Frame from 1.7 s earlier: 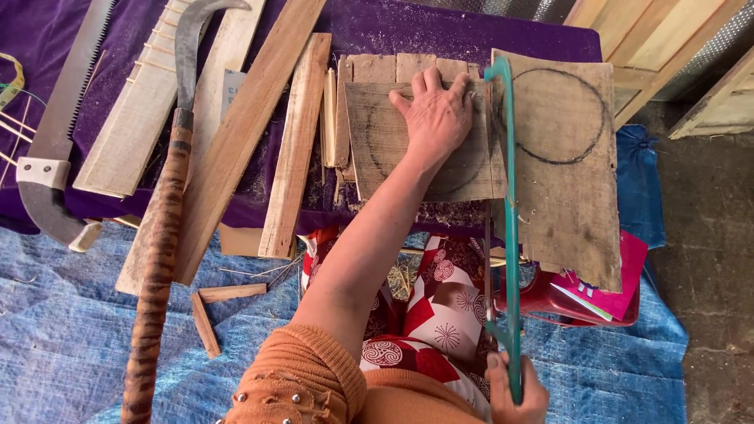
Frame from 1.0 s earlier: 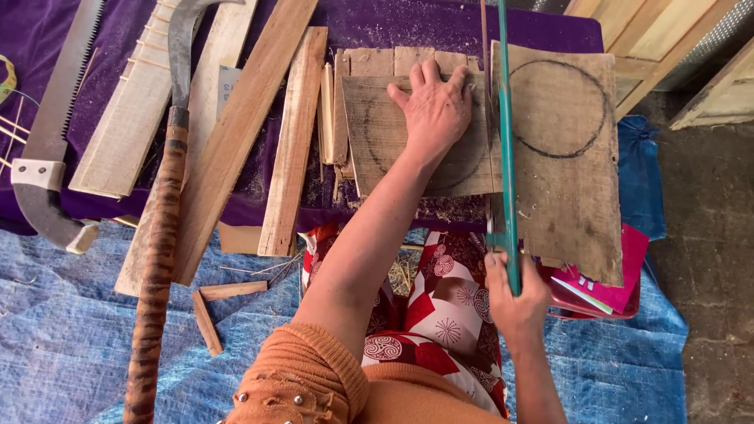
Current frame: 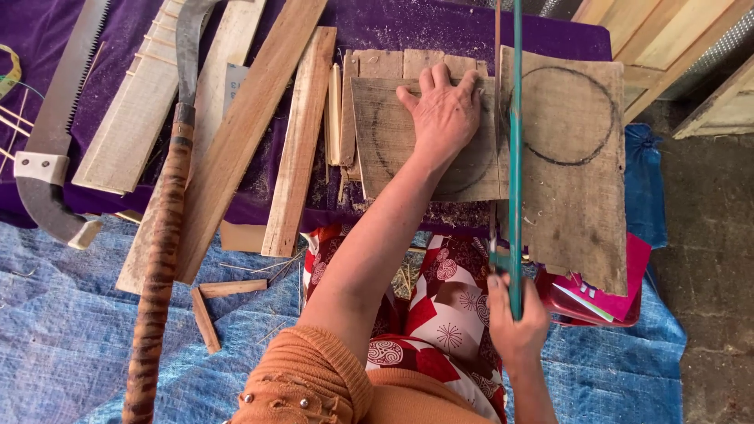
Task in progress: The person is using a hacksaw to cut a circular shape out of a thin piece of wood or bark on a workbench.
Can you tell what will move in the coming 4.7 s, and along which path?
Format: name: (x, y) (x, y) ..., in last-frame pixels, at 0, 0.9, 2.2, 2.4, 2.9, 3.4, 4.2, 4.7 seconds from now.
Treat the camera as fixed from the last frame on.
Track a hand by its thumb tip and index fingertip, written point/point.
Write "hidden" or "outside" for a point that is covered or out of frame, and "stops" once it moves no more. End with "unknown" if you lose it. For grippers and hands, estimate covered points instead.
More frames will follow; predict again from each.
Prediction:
teal hacksaw: (516, 155) (515, 145) (521, 216) (523, 156) (519, 189) (515, 140) (519, 141) (519, 172)
left hand: (473, 86)/(467, 82) (474, 87)/(469, 81) (475, 87)/(470, 79) (468, 92)/(469, 75) (475, 85)/(471, 75) (471, 85)/(470, 65) (473, 87)/(470, 74) (474, 83)/(471, 75)
right hand: (493, 284)/(497, 284) (493, 264)/(497, 265) (501, 354)/(502, 355) (503, 281)/(504, 282) (497, 330)/(503, 324) (496, 256)/(501, 258) (500, 265)/(500, 267) (499, 309)/(503, 308)

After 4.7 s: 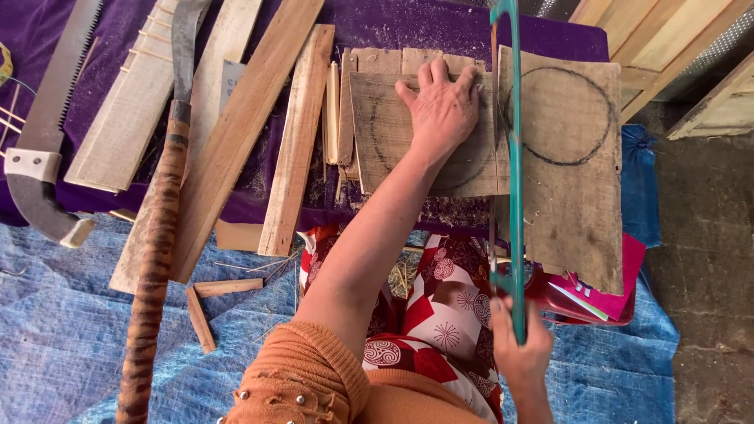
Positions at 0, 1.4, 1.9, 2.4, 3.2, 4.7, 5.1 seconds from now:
teal hacksaw: (516, 172) (517, 168) (515, 156) (520, 153) (517, 211) (515, 148) (515, 212)
right hand: (496, 309)/(499, 308) (498, 302)/(501, 299) (492, 287)/(495, 286) (498, 281)/(498, 281) (494, 344)/(497, 344) (491, 279)/(493, 278) (493, 343)/(495, 345)

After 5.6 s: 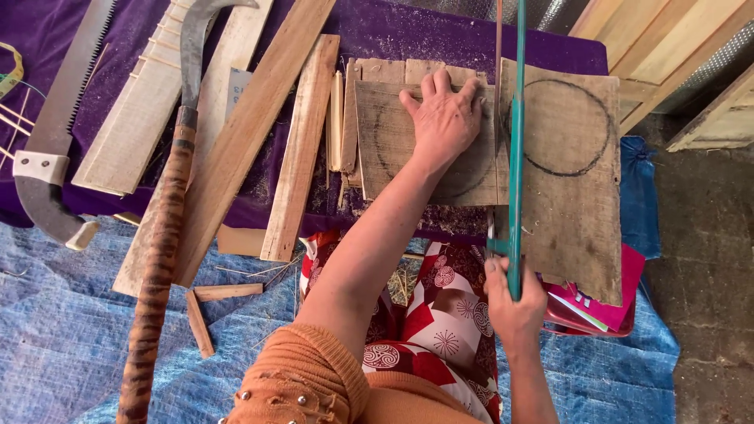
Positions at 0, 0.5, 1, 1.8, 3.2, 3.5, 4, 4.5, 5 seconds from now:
teal hacksaw: (517, 144) (517, 196) (518, 157) (517, 137) (515, 212) (514, 130) (518, 228) (517, 137) (514, 214)
right hand: (489, 267)/(491, 270) (495, 331)/(499, 327) (493, 285)/(494, 287) (490, 260)/(492, 265) (492, 347)/(495, 346) (491, 247)/(493, 257) (492, 359)/(496, 363) (488, 260)/(492, 263) (490, 350)/(496, 350)

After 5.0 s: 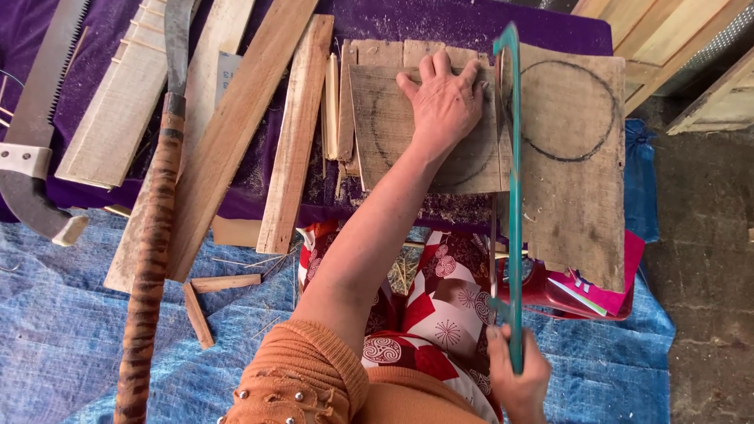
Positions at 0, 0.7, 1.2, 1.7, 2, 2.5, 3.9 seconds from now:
teal hacksaw: (515, 200) (517, 191) (513, 123) (517, 218) (519, 127) (518, 206) (512, 122)
right hand: (491, 338)/(497, 337) (490, 333)/(493, 333) (494, 248)/(496, 254) (492, 351)/(500, 357) (497, 254)/(498, 259) (495, 344)/(499, 343) (490, 245)/(499, 253)

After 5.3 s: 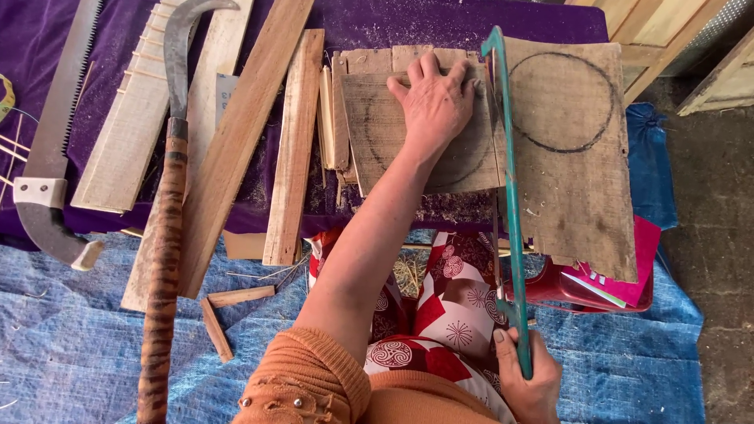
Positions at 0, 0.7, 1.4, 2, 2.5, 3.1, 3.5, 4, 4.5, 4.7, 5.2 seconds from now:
teal hacksaw: (512, 203) (509, 176) (510, 122) (512, 141) (512, 181) (505, 121) (518, 203) (507, 119) (515, 168) (511, 108) (518, 198)
right hand: (499, 339)/(506, 344) (494, 317)/(499, 319) (492, 247)/(496, 251) (498, 273)/(501, 277) (497, 323)/(499, 326) (491, 241)/(501, 247) (501, 339)/(507, 340) (488, 242)/(495, 249) (502, 312)/(507, 312) (498, 227)/(502, 237) (498, 336)/(506, 340)

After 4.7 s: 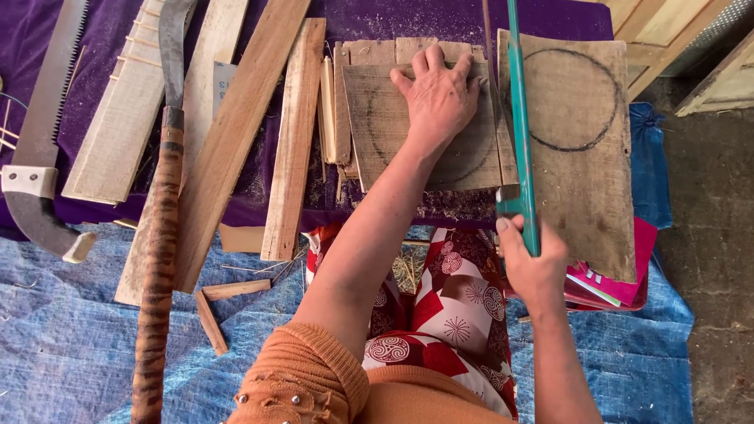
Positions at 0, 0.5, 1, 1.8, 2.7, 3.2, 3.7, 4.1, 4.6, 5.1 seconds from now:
teal hacksaw: (518, 104) (521, 195) (517, 108) (512, 112) (513, 106) (517, 175) (516, 140) (513, 164) (524, 97) (514, 91)
left hand: (478, 79)/(466, 59) (482, 77)/(474, 62) (479, 78)/(469, 60) (479, 77)/(468, 57) (480, 78)/(470, 60) (483, 77)/(474, 65) (481, 76)/(474, 60) (481, 78)/(471, 64) (479, 66)/(471, 58) (455, 78)/(456, 54)
right hand: (501, 224)/(505, 234) (499, 333)/(506, 336) (494, 231)/(500, 240) (496, 234)/(500, 244) (493, 226)/(500, 234) (498, 316)/(503, 318) (491, 271)/(495, 275) (496, 299)/(504, 301) (499, 218)/(502, 229) (499, 214)/(495, 226)

